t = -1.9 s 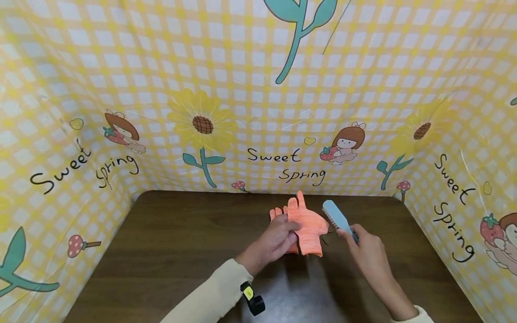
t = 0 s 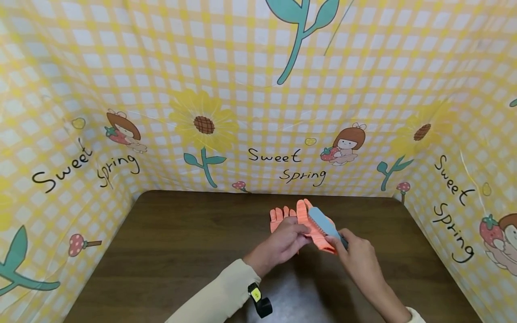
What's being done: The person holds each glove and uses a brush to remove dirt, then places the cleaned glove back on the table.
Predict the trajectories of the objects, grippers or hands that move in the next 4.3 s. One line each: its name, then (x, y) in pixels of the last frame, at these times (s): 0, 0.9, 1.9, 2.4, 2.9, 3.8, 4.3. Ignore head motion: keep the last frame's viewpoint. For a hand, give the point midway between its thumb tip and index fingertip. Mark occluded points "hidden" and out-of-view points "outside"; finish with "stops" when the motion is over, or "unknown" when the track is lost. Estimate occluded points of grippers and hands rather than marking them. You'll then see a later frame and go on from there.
light blue brush: (326, 226) (344, 219) (341, 224) (326, 228) (334, 225) (328, 227) (334, 222)
right hand: (321, 236) (335, 229) (334, 233) (322, 238) (326, 236) (322, 238) (324, 233)

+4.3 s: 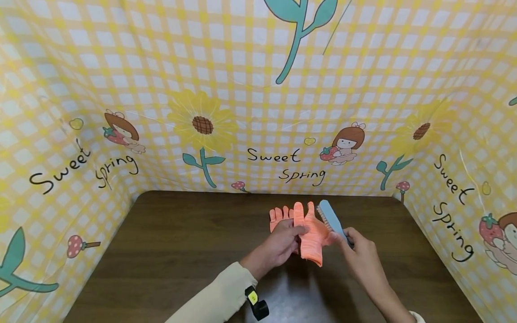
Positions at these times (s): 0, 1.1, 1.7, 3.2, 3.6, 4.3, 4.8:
orange knit glove: (311, 232) (312, 229) (310, 230) (300, 222) (302, 225) (309, 224) (305, 226)
light blue brush: (334, 222) (332, 223) (331, 220) (349, 219) (340, 224) (323, 235) (332, 232)
left hand: (300, 226) (299, 221) (303, 228) (294, 217) (297, 221) (297, 222) (293, 223)
right hand: (324, 233) (317, 227) (316, 224) (333, 221) (330, 234) (316, 245) (324, 244)

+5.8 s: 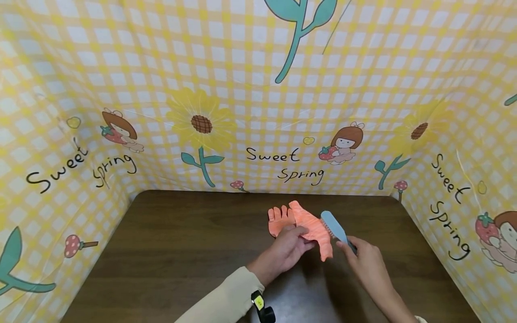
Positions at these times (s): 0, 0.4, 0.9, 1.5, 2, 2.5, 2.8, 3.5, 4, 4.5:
orange knit glove: (313, 228) (314, 228) (310, 226) (308, 231) (302, 232) (300, 231) (297, 229) (295, 227) stops
light blue brush: (337, 231) (344, 230) (327, 228) (335, 224) (312, 231) (320, 228) (319, 222) (312, 224) stops
left hand: (299, 223) (300, 225) (303, 223) (293, 232) (291, 226) (287, 230) (283, 226) stops
right hand: (329, 241) (335, 240) (319, 239) (325, 235) (304, 242) (312, 239) (310, 235) (306, 234) stops

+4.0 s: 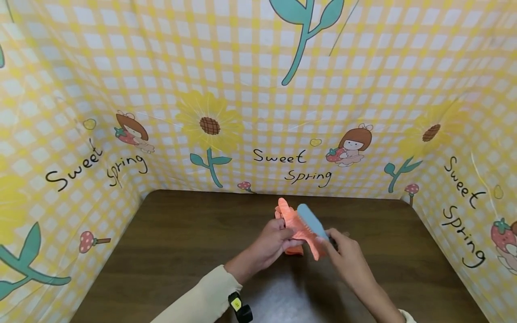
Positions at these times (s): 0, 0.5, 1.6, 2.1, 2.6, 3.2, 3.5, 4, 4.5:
light blue brush: (315, 224) (316, 225) (317, 225) (326, 222) (314, 231) (326, 225) (319, 227) (319, 229) (325, 225)
right hand: (309, 236) (310, 234) (311, 235) (320, 233) (309, 242) (319, 236) (312, 238) (312, 239) (317, 237)

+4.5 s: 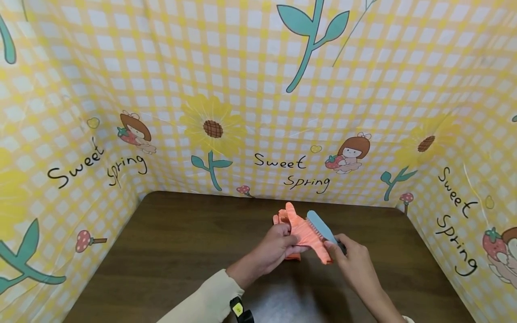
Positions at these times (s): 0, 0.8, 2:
light blue brush: (324, 230) (318, 233) (314, 234)

